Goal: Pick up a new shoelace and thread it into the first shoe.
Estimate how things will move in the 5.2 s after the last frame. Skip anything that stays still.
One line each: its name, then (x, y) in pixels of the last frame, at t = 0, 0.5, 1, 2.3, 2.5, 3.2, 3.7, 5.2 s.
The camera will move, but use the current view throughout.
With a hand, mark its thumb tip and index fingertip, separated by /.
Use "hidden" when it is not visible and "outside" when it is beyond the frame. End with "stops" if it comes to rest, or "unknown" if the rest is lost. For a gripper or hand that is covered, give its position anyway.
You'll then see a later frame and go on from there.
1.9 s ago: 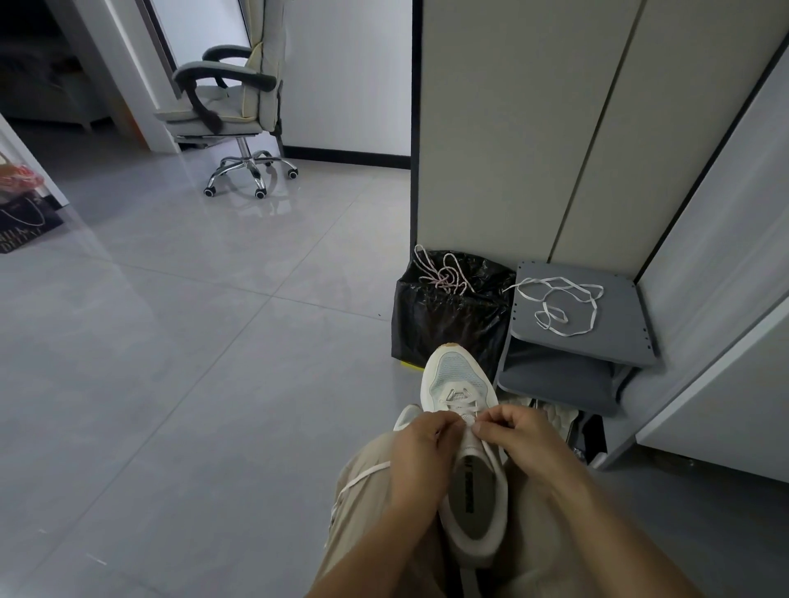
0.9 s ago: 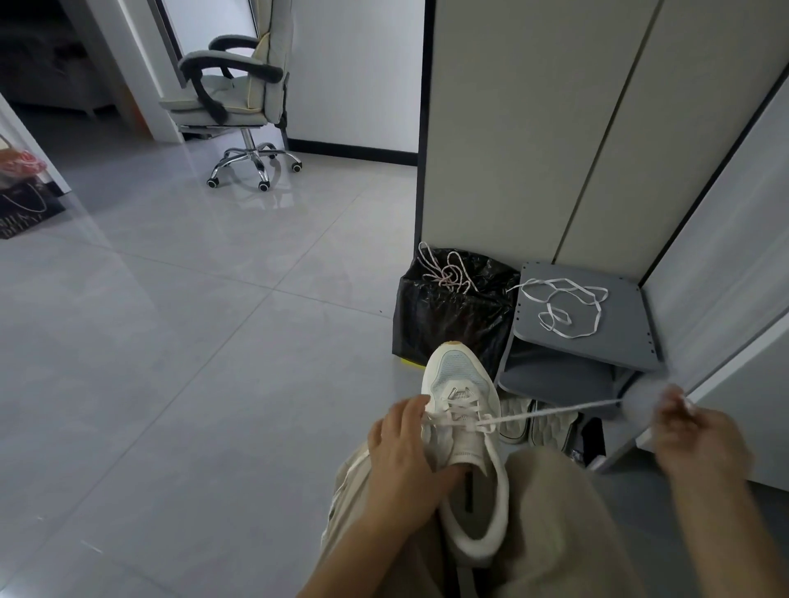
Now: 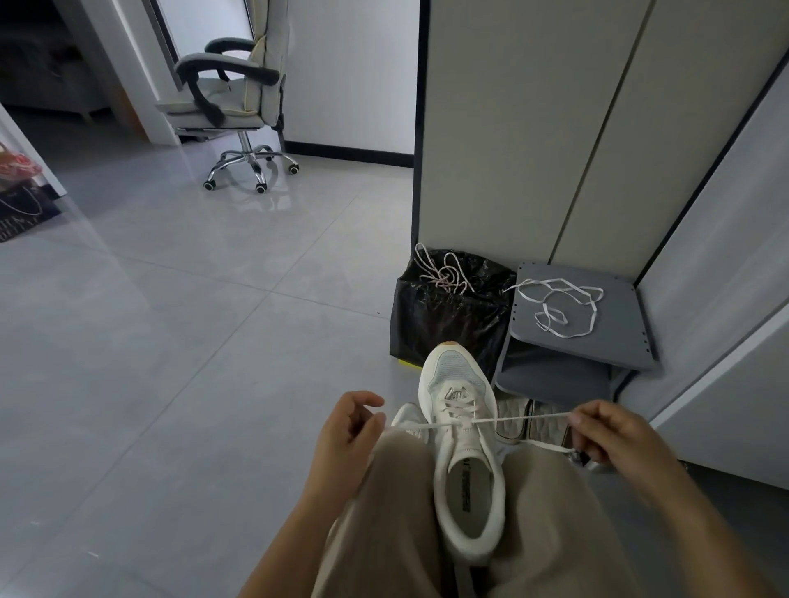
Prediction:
white flat shoelace: (471, 422) (474, 425) (491, 378) (470, 402) (460, 410) (477, 416) (480, 413) (469, 421)
left hand: (377, 413)/(383, 404) (379, 433)/(381, 432) (475, 378)/(480, 373) (465, 396)/(466, 396) (458, 412)/(465, 416) (479, 424)/(483, 428) (477, 412)/(478, 418) (423, 425)/(430, 431)
right hand: (567, 416)/(565, 428) (574, 449)/(577, 449) (499, 384)/(503, 387) (462, 394)/(465, 406) (466, 415)/(479, 422) (495, 435)/(490, 437) (497, 424)/(492, 440) (514, 434)/(515, 445)

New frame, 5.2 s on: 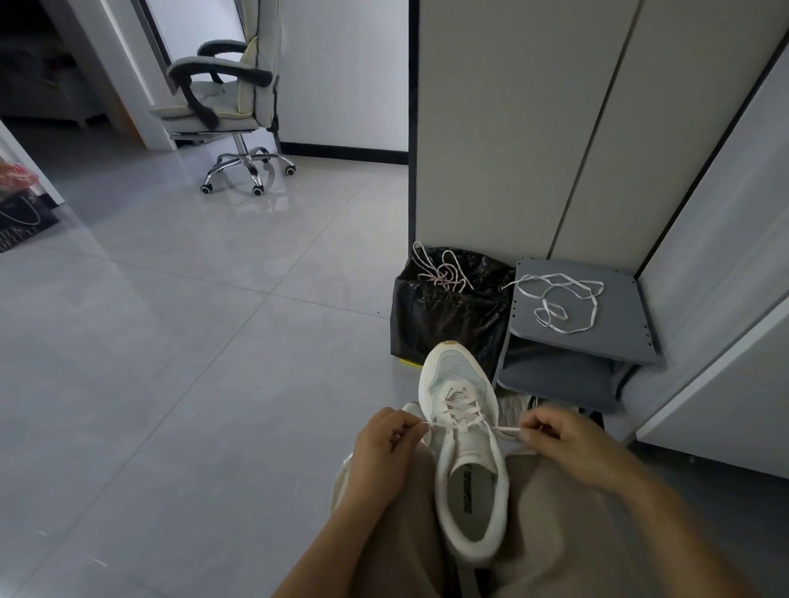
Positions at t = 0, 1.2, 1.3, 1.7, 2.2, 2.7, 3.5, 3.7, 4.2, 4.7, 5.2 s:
white flat shoelace: (469, 422) (479, 387) (453, 396) (474, 382) (468, 408) (448, 420) (441, 420) (456, 417) (452, 420) (448, 423) (454, 420)
left hand: (422, 427)/(429, 433) (348, 379)/(358, 381) (381, 371)/(391, 371) (408, 387)/(422, 391) (472, 396)/(450, 380) (438, 434)/(447, 423) (427, 424)/(432, 431) (306, 413)/(315, 408) (331, 424)/(326, 400) (326, 451)/(324, 462) (423, 436)/(436, 418)
right hand: (515, 435)/(516, 445) (532, 396)/(529, 387) (512, 396)/(520, 355) (530, 379)/(524, 379) (474, 413)/(472, 412) (448, 458)/(459, 449) (442, 438)/(440, 425) (497, 404)/(491, 394) (480, 422)/(487, 424) (479, 435)/(488, 436) (480, 430)/(487, 439)

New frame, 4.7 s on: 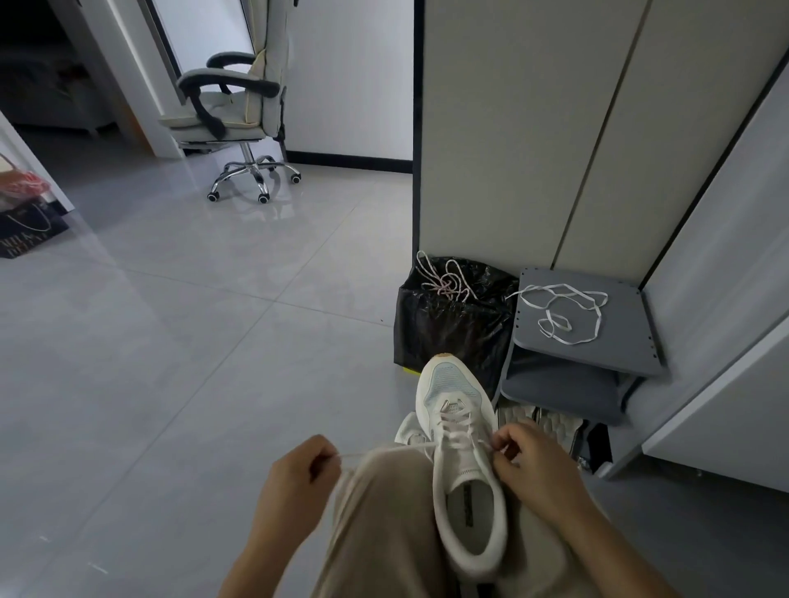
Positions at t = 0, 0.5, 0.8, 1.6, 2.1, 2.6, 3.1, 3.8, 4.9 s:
white flat shoelace: (451, 435) (458, 433) (458, 432) (462, 430) (484, 432) (487, 435) (483, 434) (484, 417) (467, 422)
left hand: (329, 462)/(327, 473) (426, 449)/(440, 430) (390, 457)/(391, 470) (433, 438)/(438, 436) (467, 473)/(467, 430) (473, 481)/(472, 474) (417, 445)/(429, 435) (475, 415)/(473, 364) (463, 420)/(446, 414)
right hand: (483, 447)/(491, 449) (483, 443)/(490, 452) (487, 445)/(496, 457) (488, 437)/(490, 445) (518, 417)/(511, 418) (528, 422)/(521, 424) (539, 398)/(518, 394) (506, 368)/(486, 396) (475, 422)/(471, 423)

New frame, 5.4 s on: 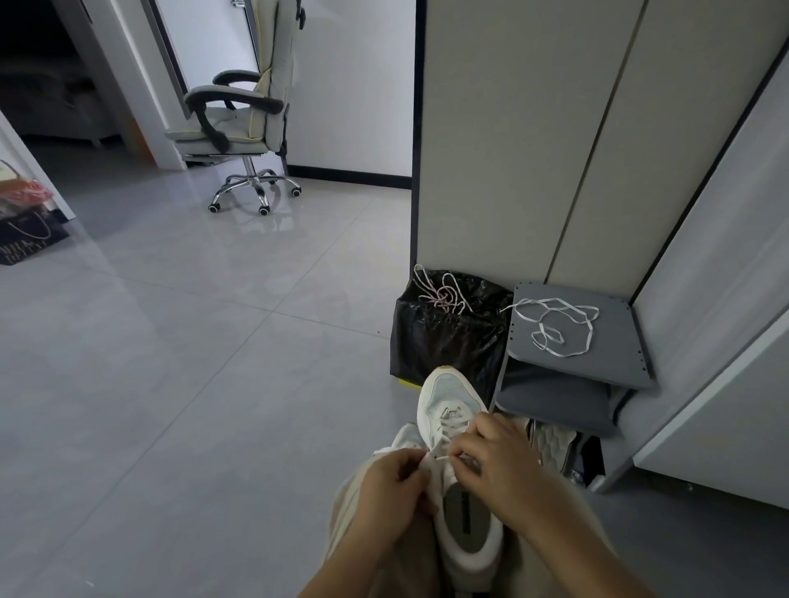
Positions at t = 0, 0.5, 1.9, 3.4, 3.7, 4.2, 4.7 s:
white flat shoelace: (449, 441) (445, 436) (440, 443) (457, 442) (455, 436) (461, 427) (435, 396)
left hand: (423, 469)/(443, 466) (426, 448)/(436, 458) (385, 462)/(388, 471) (425, 445)/(430, 475) (442, 398)/(448, 404) (469, 414)/(472, 417) (349, 413)/(347, 403)
right hand: (450, 455)/(454, 460) (445, 455)/(444, 463) (478, 428)/(479, 420) (464, 458)/(464, 439) (475, 449)/(477, 446) (460, 434)/(471, 389) (505, 394)/(498, 398)

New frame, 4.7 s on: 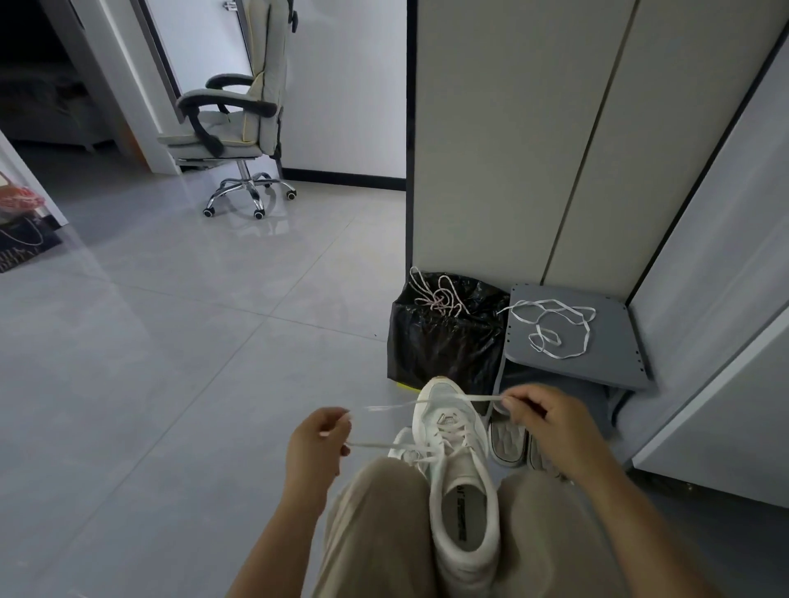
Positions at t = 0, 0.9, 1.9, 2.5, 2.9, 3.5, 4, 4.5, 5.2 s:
white flat shoelace: (432, 402) (454, 431) (454, 436) (458, 440) (461, 441) (460, 435) (463, 450) (471, 452) (476, 454)
left hand: (344, 421)/(343, 411) (433, 417)/(437, 419) (443, 431)/(444, 433) (471, 454)/(465, 464) (473, 455)/(471, 461) (476, 455)/(475, 454) (395, 434)/(415, 416) (426, 459)/(434, 457) (432, 462)/(436, 446)
right hand: (502, 400)/(494, 404) (468, 414)/(465, 426) (461, 431)/(478, 434) (489, 477)/(481, 460) (489, 477)/(481, 462) (482, 469)/(480, 468) (517, 442)/(514, 452) (587, 447)/(583, 436) (596, 473)/(590, 471)

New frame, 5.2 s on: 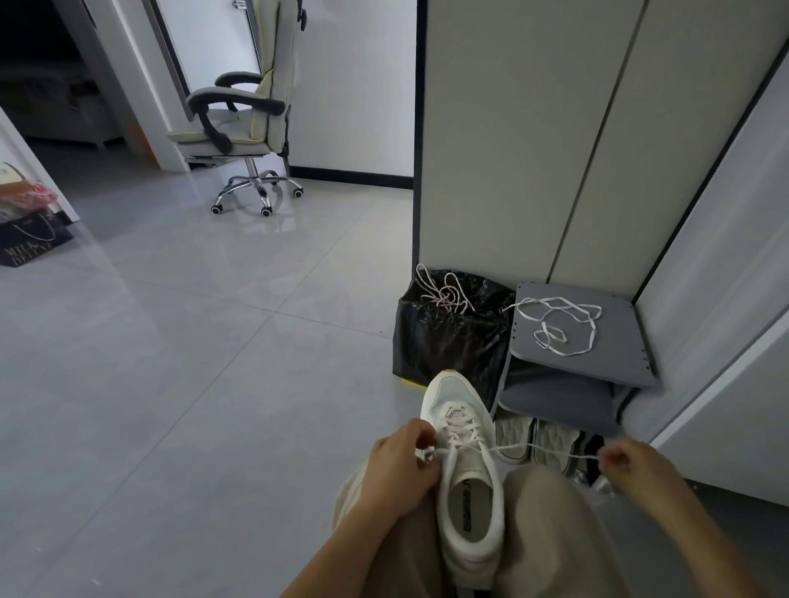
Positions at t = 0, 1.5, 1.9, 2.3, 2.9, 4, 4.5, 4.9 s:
white flat shoelace: (481, 446) (466, 454) (486, 466) (516, 424) (468, 376) (465, 450) (453, 462) (446, 450)
left hand: (438, 453)/(442, 438) (459, 490)/(447, 474) (461, 484)/(445, 461) (483, 432)/(485, 413) (365, 321)/(382, 325) (459, 472)/(446, 464) (435, 489)/(444, 484) (433, 486)/(438, 491)
right hand: (600, 467)/(594, 465) (478, 494)/(491, 478) (519, 489)/(523, 484) (537, 388)/(530, 380) (540, 405)/(548, 396) (470, 448)/(473, 452) (448, 472)/(451, 471) (438, 468)/(439, 464)

